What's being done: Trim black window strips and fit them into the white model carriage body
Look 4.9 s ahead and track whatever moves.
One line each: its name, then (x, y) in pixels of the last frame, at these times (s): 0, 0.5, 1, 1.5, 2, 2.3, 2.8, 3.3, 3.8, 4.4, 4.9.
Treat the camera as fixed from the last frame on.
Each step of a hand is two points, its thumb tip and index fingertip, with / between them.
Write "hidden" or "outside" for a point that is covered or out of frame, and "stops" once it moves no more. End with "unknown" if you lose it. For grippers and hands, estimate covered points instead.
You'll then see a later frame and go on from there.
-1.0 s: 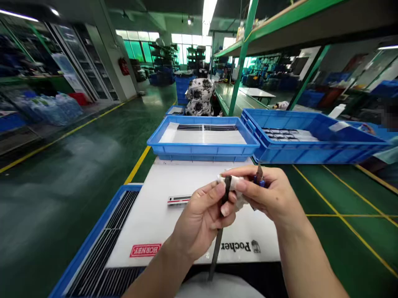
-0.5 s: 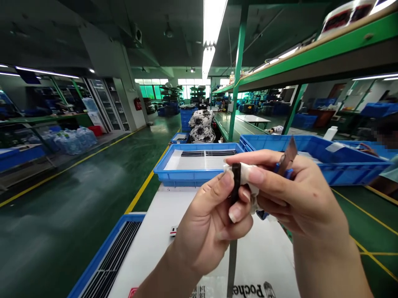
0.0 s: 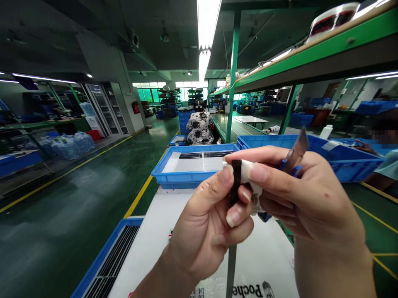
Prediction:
black window strip: (233, 247) (229, 240) (227, 237) (223, 243) hidden hidden hidden (220, 248) (218, 250) (216, 257) (214, 264)
white cloth: (248, 179) (224, 183) (211, 215) (208, 221) (208, 225) (210, 225) (209, 226) (208, 225) (206, 227) (218, 224) (231, 209)
blue utility knife: (291, 166) (266, 213) (251, 242) (245, 245) (244, 249) (245, 250) (242, 250) (241, 249) (235, 250) (236, 238) (258, 246)
left hand: (234, 170)/(246, 192) (228, 201)/(236, 208) (227, 239)/(224, 237) (226, 244)/(224, 236) (222, 251)/(220, 246) (222, 251)/(222, 245) (220, 250)/(221, 244) (223, 252)/(221, 244) (218, 255)/(218, 243) (214, 235)/(225, 245) (218, 201)/(218, 231)
right hand: (237, 167)/(230, 160) (251, 196)/(229, 168) (233, 250)/(216, 201) (226, 251)/(209, 215) (225, 259)/(207, 225) (224, 259)/(207, 227) (224, 257)/(208, 225) (224, 258)/(208, 226) (221, 260)/(205, 226) (220, 244)/(210, 209) (247, 214)/(221, 211)

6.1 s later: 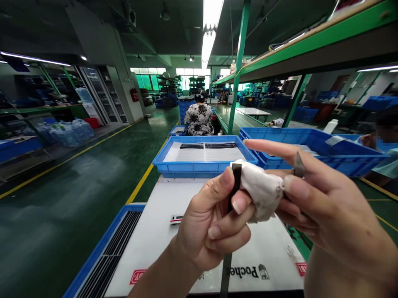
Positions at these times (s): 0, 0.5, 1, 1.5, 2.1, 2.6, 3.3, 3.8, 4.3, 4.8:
black window strip: (228, 252) (240, 251) (247, 240) hidden hidden hidden hidden hidden hidden hidden
white cloth: (260, 190) (276, 188) (281, 181) (264, 178) (228, 191) (225, 191) (225, 193) (222, 194) (221, 193) (219, 194)
blue utility knife: (298, 178) (308, 178) (317, 178) (291, 203) (270, 222) (264, 221) (262, 223) (258, 222) (254, 220) (252, 221)
left hand: (233, 168)/(240, 210) (246, 167)/(253, 212) (255, 164)/(261, 203) (255, 182)/(261, 207) (241, 220)/(244, 207) (238, 217)/(240, 207) (238, 217)/(240, 209) (235, 217)/(237, 209) (233, 218)/(234, 208) (233, 218)/(234, 206)

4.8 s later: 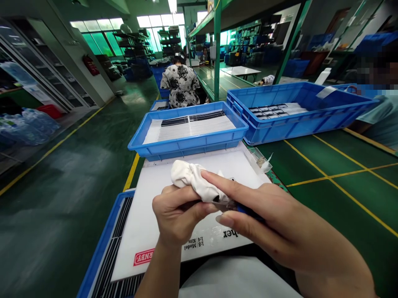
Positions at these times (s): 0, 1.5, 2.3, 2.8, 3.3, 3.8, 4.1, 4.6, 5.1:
black window strip: hidden hidden (207, 266) hidden hidden hidden hidden (203, 205) (193, 195)
white cloth: (198, 180) (197, 185) (232, 167) (242, 164) (240, 160) (243, 162) (253, 155) (236, 210) (236, 210)
blue utility knife: (243, 209) (244, 209) (272, 210) hidden hidden hidden hidden (247, 223) (238, 201)
left hand: (218, 209)/(218, 193) (223, 211)/(222, 200) (207, 169)/(208, 219) unknown
right hand: (221, 214)/(198, 175) (223, 215)/(199, 180) (246, 175)/(207, 156) unknown

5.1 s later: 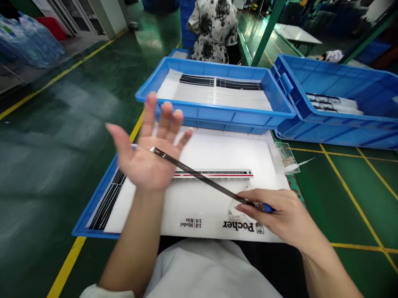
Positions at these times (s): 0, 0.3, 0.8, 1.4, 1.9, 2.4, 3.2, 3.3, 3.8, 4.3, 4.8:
black window strip: (205, 180) (207, 176) (208, 167) (211, 170) (215, 169) (211, 170) (212, 174) (211, 174) (215, 176) (201, 173) (218, 176)
blue utility knife: (265, 207) (268, 191) (279, 181) (260, 185) (259, 184) (258, 184) (258, 186) stops
white model carriage body with red stripe: (210, 174) (210, 174) (210, 174) (212, 173) (215, 172) (210, 173) (213, 176) (212, 176) (214, 177) (200, 175) (213, 177)
left hand: (114, 124)/(161, 98) (174, 176)/(183, 162) (168, 175)/(177, 162) (179, 172)/(187, 167) (186, 168)/(193, 164) (186, 172)/(191, 164) (214, 192)/(200, 166) (204, 192)/(191, 167) (190, 197)/(181, 176) (184, 195)/(183, 177) (200, 195)/(203, 174)
right hand: (239, 207)/(235, 204) (247, 189)/(240, 184) (263, 159)/(258, 159) (248, 165)/(243, 168) (247, 165)/(242, 169) (245, 168)/(242, 170) (244, 170)/(244, 171) (244, 171)/(244, 171) (244, 174)/(247, 172) unknown

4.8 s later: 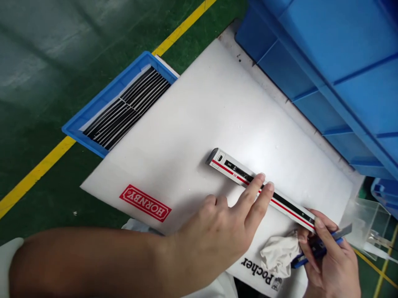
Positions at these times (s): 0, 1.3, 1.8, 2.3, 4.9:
blue utility knife: (318, 248) hidden (319, 248) (317, 248) outside
white model carriage body with red stripe: (264, 191) (272, 194) (264, 191) (263, 189) hidden
left hand: (241, 215)/(265, 188) (236, 207)/(240, 174) (222, 199)/(239, 170) (231, 209)/(256, 182) unknown

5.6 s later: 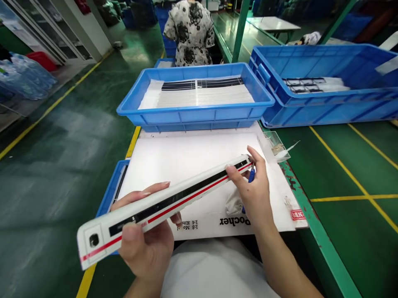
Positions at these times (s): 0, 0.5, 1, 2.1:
black window strip: (183, 195) (181, 203) (177, 186) (194, 172)
blue utility knife: (250, 180) (252, 183) (255, 179) (227, 174)
white model carriage body with red stripe: (177, 203) (172, 211) (171, 190) (182, 178)
left hand: (134, 217)/(144, 198) (117, 236)/(137, 205) (119, 197)/(143, 186) (152, 150)/(169, 157)
right hand: (228, 165)/(248, 148) (235, 164)/(251, 150) (234, 168)/(239, 157) (215, 185)/(220, 180)

